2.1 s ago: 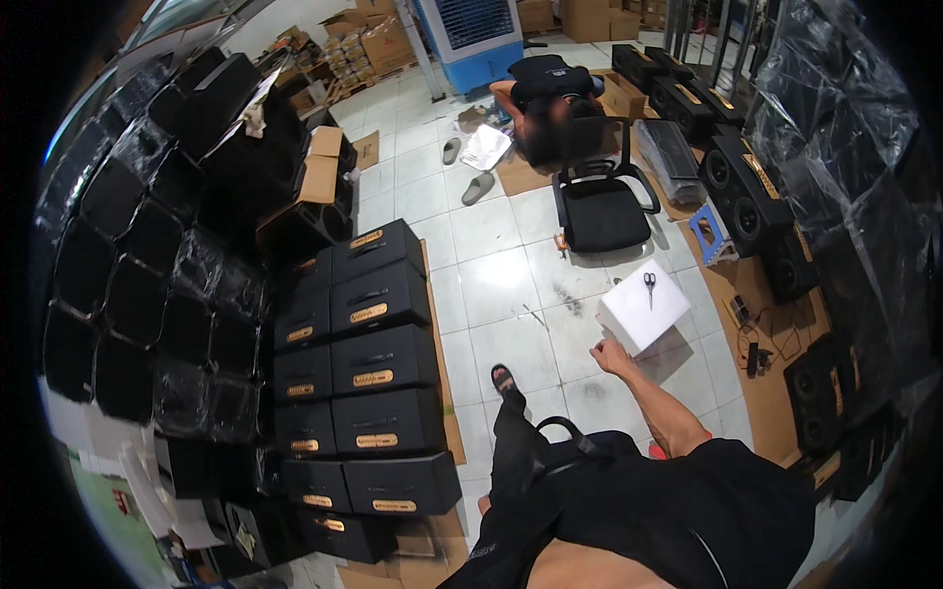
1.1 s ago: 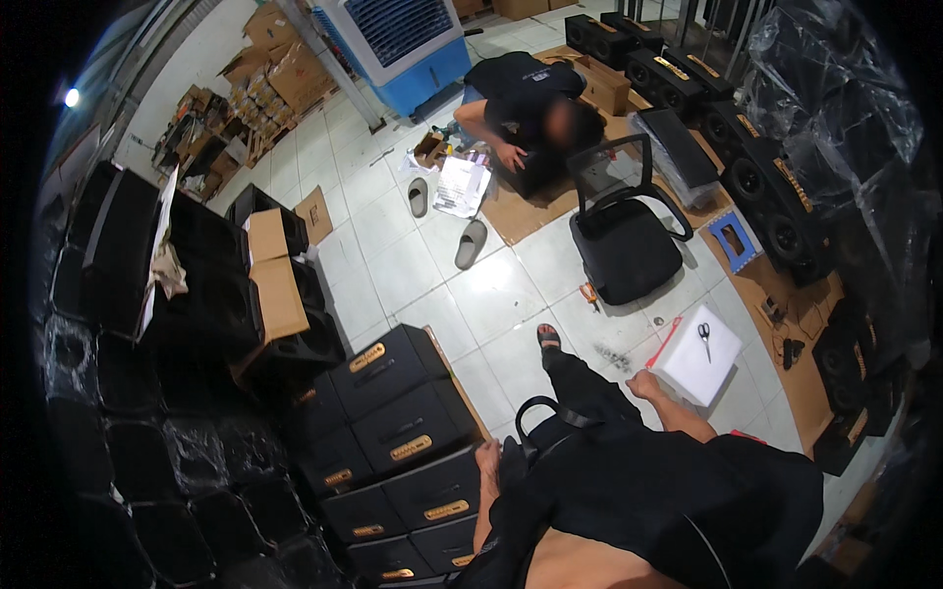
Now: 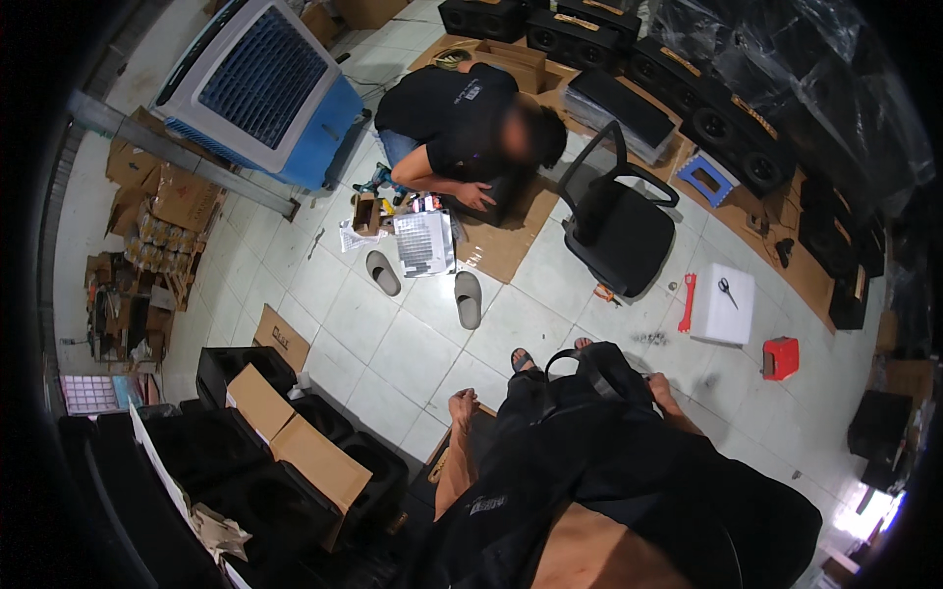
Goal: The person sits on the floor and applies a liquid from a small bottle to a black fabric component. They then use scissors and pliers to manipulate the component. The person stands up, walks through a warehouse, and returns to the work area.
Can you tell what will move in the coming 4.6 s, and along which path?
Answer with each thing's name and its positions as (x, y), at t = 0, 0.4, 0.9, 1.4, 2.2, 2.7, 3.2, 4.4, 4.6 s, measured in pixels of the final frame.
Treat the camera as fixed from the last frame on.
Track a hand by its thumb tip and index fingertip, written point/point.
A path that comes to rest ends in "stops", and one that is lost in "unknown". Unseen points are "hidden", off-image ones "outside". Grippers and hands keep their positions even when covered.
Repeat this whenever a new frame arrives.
left hand: (471, 389)/(473, 390) (473, 390)/(475, 394) (483, 391)/(483, 393) (489, 396)/(489, 399) (490, 398)/(490, 403) (486, 395)/(486, 397) (484, 393)/(484, 394) (484, 395)/(483, 397) (481, 372)/(477, 374)
right hand: (641, 379)/(647, 384) (636, 365)/(640, 369) (633, 372)/(638, 378) (635, 373)/(640, 376) (636, 370)/(641, 375) (631, 371)/(637, 374) (632, 375)/(637, 381) (634, 400)/(637, 405) (633, 431)/(632, 440)

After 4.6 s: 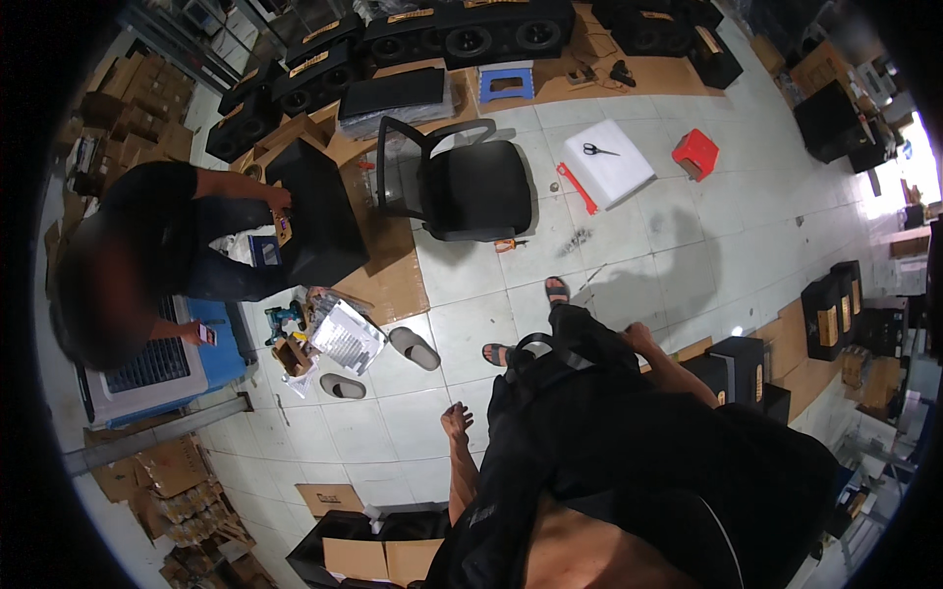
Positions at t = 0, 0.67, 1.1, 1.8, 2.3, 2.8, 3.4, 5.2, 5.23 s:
left hand: (459, 402)/(461, 404) (500, 339)/(497, 341) (501, 300)/(498, 306) (493, 254)/(494, 260) (584, 201)/(580, 207) (670, 148)/(664, 151) (729, 106)/(723, 109) (682, 284)/(684, 282) (674, 287)/(676, 285)
right hand: (617, 332)/(625, 338) (643, 272)/(647, 277) (648, 295)/(651, 307) (664, 271)/(666, 281) (702, 265)/(699, 276) (732, 250)/(728, 258) (788, 211)/(787, 217) (660, 158)/(662, 156) (654, 160)/(656, 157)

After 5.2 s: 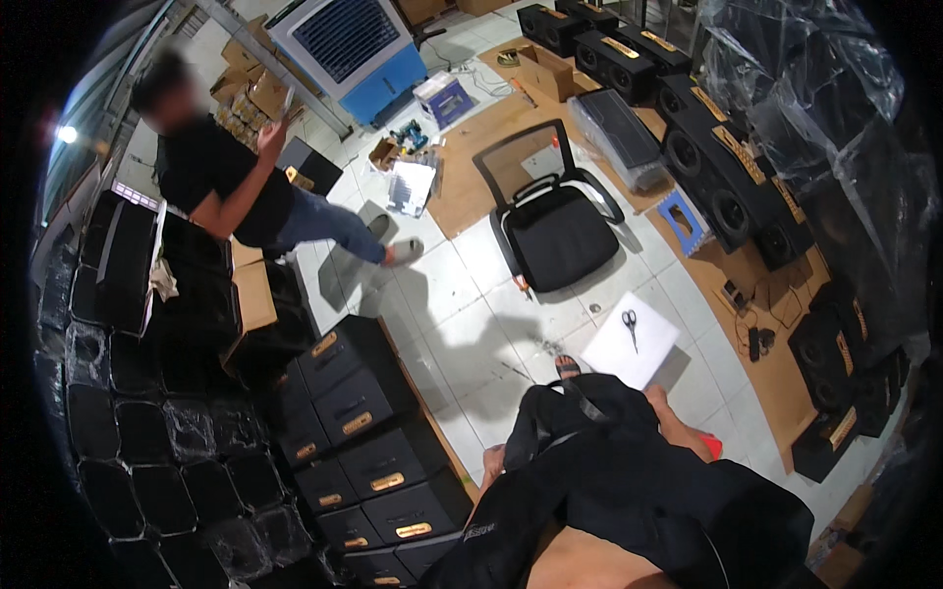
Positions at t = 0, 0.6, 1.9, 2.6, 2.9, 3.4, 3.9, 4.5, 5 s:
orange-handled pliers: (525, 287) (525, 287) hidden hidden hidden hidden (528, 285) (510, 309) (490, 314)
left hand: (504, 440)/(508, 444) (466, 306)/(469, 310) (540, 263)/(535, 272) (475, 277)/(473, 285) (439, 311)/(448, 312) (449, 331)/(429, 315) (452, 306)/(439, 298) (486, 330)/(499, 314) (475, 325)/(473, 322)
right hand: (637, 387)/(645, 391) (609, 323)/(615, 328) (646, 256)/(652, 261) (611, 278)/(613, 286) (548, 349)/(551, 357) (515, 336)/(520, 339) (525, 304)/(528, 304) (501, 337)/(503, 340) (621, 336)/(634, 337)

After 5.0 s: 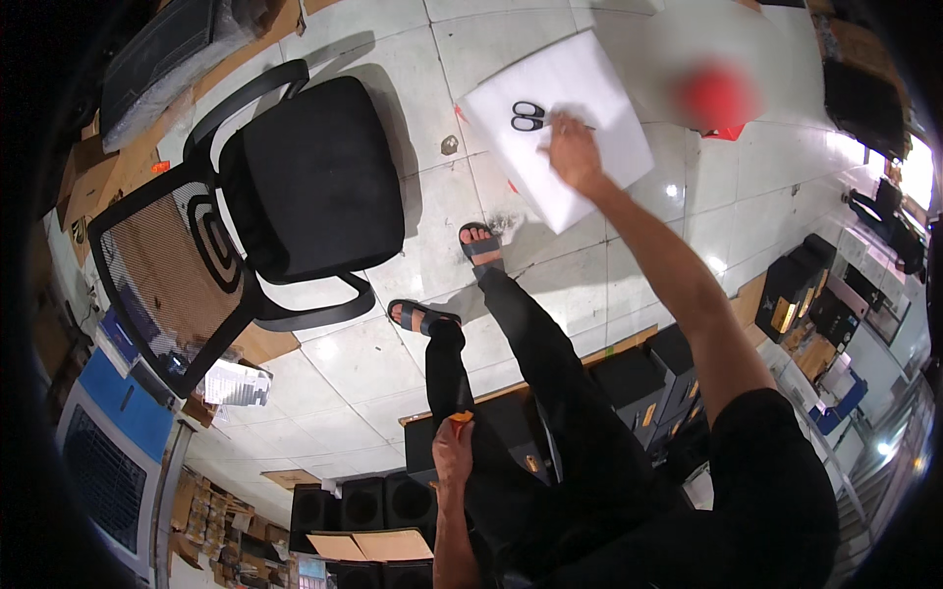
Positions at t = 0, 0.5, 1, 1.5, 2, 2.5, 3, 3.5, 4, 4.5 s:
orange-handled pliers: (461, 417) (453, 425) (424, 470) (351, 539) (337, 566) outside outside outside outside (413, 517)
black-handled scissors: (542, 119) (536, 260) (612, 328) (636, 328) (647, 347) outside outside outside outside (551, 383)
left hand: (469, 423)/(461, 420) (467, 427)/(465, 425) (440, 478)/(446, 472) (375, 539)/(391, 537) (363, 571)/(370, 558) outside outside outside outside (407, 509)/(413, 508)
right hand: (542, 150)/(555, 125) (551, 276)/(554, 272) (607, 337)/(610, 333) (622, 331)/(622, 329) (630, 345)/(630, 349) (602, 545)/(612, 528) outside outside outside (558, 371)/(585, 342)

